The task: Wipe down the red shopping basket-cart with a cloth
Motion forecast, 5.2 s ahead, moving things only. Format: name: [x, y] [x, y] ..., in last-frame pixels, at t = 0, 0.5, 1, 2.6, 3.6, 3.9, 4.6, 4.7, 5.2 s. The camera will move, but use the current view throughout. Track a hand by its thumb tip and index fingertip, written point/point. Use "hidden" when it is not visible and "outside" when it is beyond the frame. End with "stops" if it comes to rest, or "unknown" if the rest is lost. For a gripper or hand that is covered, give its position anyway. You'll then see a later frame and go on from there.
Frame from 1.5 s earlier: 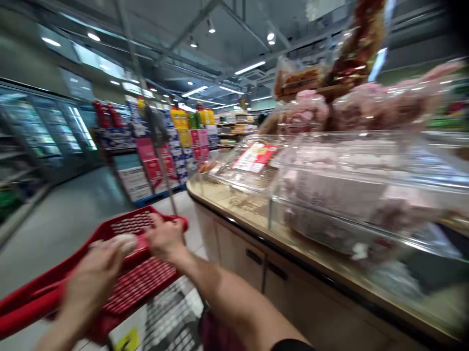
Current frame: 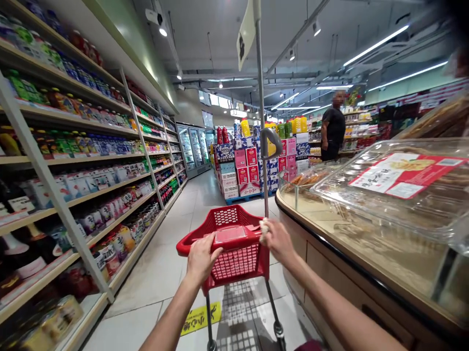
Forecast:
red shopping cart: [231, 249] [226, 245] [222, 251] [238, 257] [225, 300] [226, 294] [224, 289] [221, 286] [223, 290]
small white cloth: [263, 231] [244, 223] [227, 239] [273, 235] [312, 247] [312, 243] [304, 244] [284, 277] [283, 301]
left hand: [219, 248]/[216, 234] [216, 249]/[211, 245] [224, 259]/[221, 253] [235, 269]/[238, 274] [241, 316]/[242, 290] [238, 312]/[237, 286] [235, 306]/[231, 279] stops
right hand: [262, 235]/[256, 226] [249, 233]/[243, 224] [238, 242]/[232, 232] [274, 244]/[273, 241] [305, 259]/[297, 244] [310, 251]/[300, 238] [300, 268]/[294, 256] [292, 290]/[284, 279] [291, 295]/[282, 290]

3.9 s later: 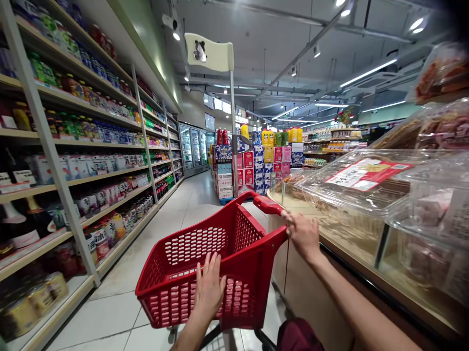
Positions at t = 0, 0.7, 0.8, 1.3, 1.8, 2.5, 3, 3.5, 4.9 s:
small white cloth: [287, 221] [280, 221] [261, 249] [259, 268] [264, 235] [244, 244] [265, 220] [257, 222] [242, 254]
right hand: [284, 228]/[278, 218] [274, 240]/[271, 230] [266, 258]/[261, 250] [266, 263]/[259, 260] [269, 251]/[265, 242] [255, 245]/[247, 240] [268, 227]/[262, 220] [258, 232]/[251, 224] [245, 264]/[239, 260]

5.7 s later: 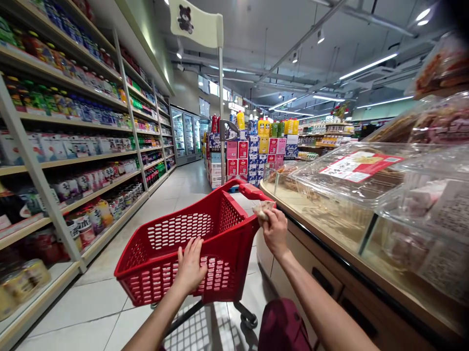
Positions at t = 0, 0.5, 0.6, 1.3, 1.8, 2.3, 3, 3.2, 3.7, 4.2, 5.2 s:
red shopping cart: [192, 244] [191, 248] [190, 249] [191, 248] [192, 250] [192, 249] [196, 253] [200, 251] [199, 252] [204, 251] [205, 250]
small white cloth: [263, 209] [258, 220] [242, 241] [237, 222] [224, 231] [231, 232] [229, 235] [208, 248] [161, 262] [149, 263] [189, 297]
left hand: [199, 264]/[202, 241] [198, 269]/[202, 244] [198, 269]/[202, 244] [198, 271]/[201, 244] [197, 272]/[201, 244] [226, 242]/[227, 227] [229, 245]/[232, 229] [197, 258]/[206, 243] [154, 269]/[164, 251] [141, 276]/[152, 255] [184, 290]/[195, 277]
right hand: [263, 229]/[260, 220] [262, 228]/[258, 220] [256, 237]/[249, 231] [250, 224]/[240, 216] [238, 231]/[228, 225] [234, 238]/[229, 218] [243, 231]/[242, 212] [246, 229]/[243, 214] [235, 240]/[232, 234] [236, 242]/[234, 237] [244, 246]/[238, 238]

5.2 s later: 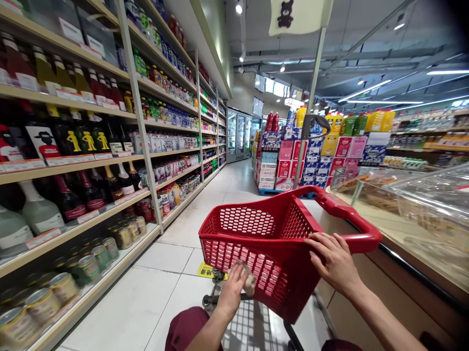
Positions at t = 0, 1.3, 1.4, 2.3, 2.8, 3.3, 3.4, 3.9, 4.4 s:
small white cloth: [245, 280] [320, 251] [320, 249] [336, 234] [372, 221] [344, 219] [307, 227] [346, 219] [323, 223]
left hand: [241, 272]/[251, 264] [316, 264]/[321, 260] [324, 262]/[327, 259] [337, 246]/[349, 233] [294, 250]/[290, 228] [280, 258]/[276, 233] [279, 259]/[278, 234] [272, 261]/[272, 234] [276, 264]/[274, 236]
right hand: [312, 252]/[304, 241] [348, 237]/[335, 222] [356, 231]/[346, 217] [352, 245]/[346, 222] [366, 232]/[362, 219] [353, 236]/[346, 218] [334, 241]/[318, 224] [349, 236]/[339, 217] [332, 237]/[323, 219]

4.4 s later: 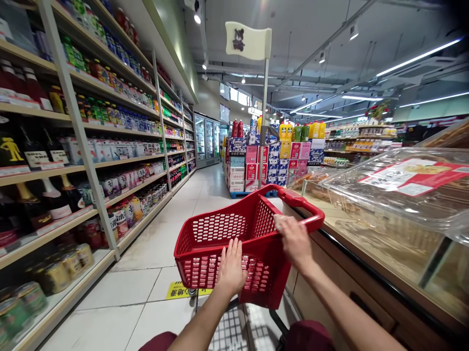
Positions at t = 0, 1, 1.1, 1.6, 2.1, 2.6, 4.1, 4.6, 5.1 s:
small white cloth: [279, 223] [257, 238] [242, 248] [200, 287] [207, 260] [234, 252] [280, 246] [287, 222] [294, 217]
left hand: [243, 271]/[240, 243] [215, 272]/[211, 246] [209, 274]/[210, 248] [177, 278]/[188, 256] [180, 276]/[189, 255] [203, 270]/[211, 246] [231, 263]/[235, 238] stops
right hand: [287, 235]/[279, 220] [257, 254]/[253, 243] [246, 259]/[241, 253] [201, 282]/[195, 281] [210, 271]/[205, 264] [240, 264]/[232, 258] [286, 253]/[279, 250] [291, 228]/[287, 220] [294, 222]/[290, 215]

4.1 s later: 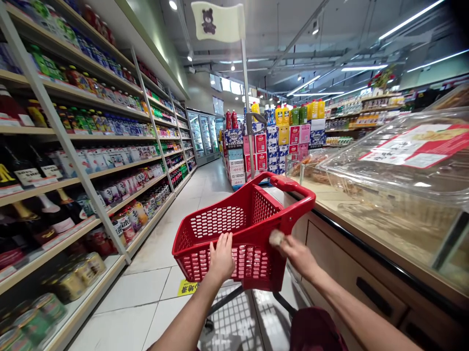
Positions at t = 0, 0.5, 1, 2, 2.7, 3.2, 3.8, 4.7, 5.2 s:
red shopping cart: [236, 236] [233, 236] [231, 239] [232, 234] [230, 230] stops
small white cloth: [276, 238] [281, 212] [288, 206] [273, 212] [269, 209] [290, 193] [277, 200] [270, 207] [295, 187]
left hand: [227, 261]/[230, 234] [226, 260]/[230, 234] [226, 263]/[230, 235] [229, 261]/[232, 235] [230, 260]/[233, 233] [234, 254]/[234, 230] [230, 255]/[231, 231] stops
right hand: [284, 245]/[276, 242] [286, 218]/[282, 210] [289, 212]/[285, 204] [285, 214]/[277, 206] [279, 214]/[270, 205] [295, 204]/[287, 195] [283, 211]/[272, 203] [274, 211]/[267, 203] [296, 197]/[288, 190]

